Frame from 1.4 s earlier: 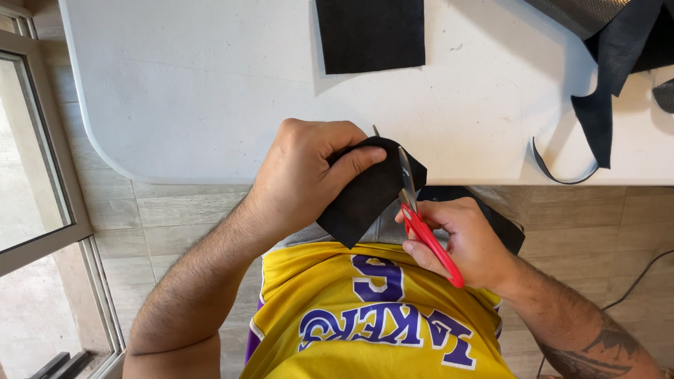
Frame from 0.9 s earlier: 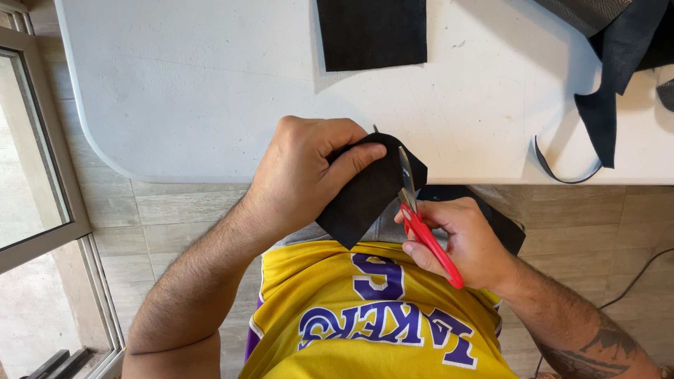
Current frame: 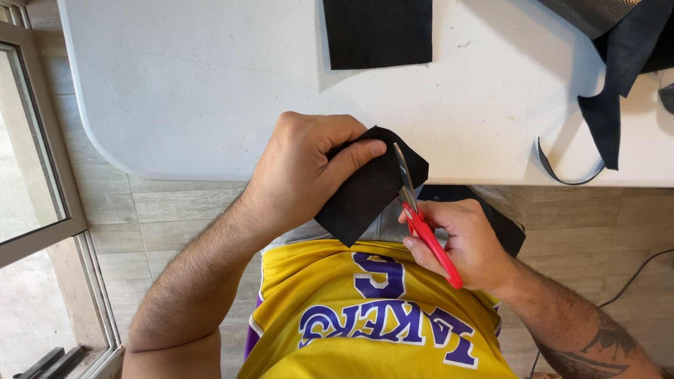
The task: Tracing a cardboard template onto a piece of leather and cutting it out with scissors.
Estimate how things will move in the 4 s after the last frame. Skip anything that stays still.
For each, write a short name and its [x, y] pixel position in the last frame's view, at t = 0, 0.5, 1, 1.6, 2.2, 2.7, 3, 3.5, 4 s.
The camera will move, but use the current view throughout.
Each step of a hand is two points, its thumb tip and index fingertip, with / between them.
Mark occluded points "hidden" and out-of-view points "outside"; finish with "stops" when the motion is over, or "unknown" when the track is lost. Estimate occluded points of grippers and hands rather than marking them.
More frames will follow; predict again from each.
red-handled scissors: [413, 213] [413, 216] [411, 215] [413, 214] [414, 202] [415, 190] [414, 172] [414, 179] [417, 170]
black leather piece: [370, 186] [365, 194] [369, 194] [372, 197] [374, 201] [369, 187] [364, 165] [364, 181] [364, 192]
left hand: [380, 142]/[351, 165] [379, 150]/[360, 165] [376, 145]/[345, 173] [383, 151]/[347, 174] [389, 150]/[353, 173] [388, 134]/[348, 156] [391, 109]/[341, 131] [394, 128]/[343, 147] [396, 139]/[360, 161]
right hand: [401, 240]/[400, 226] [400, 241]/[402, 232] [396, 243]/[397, 230] [397, 235]/[397, 224] [393, 224]/[418, 233] [396, 210]/[415, 220] [396, 202]/[396, 199] [396, 218]/[409, 223] [402, 202]/[412, 218]

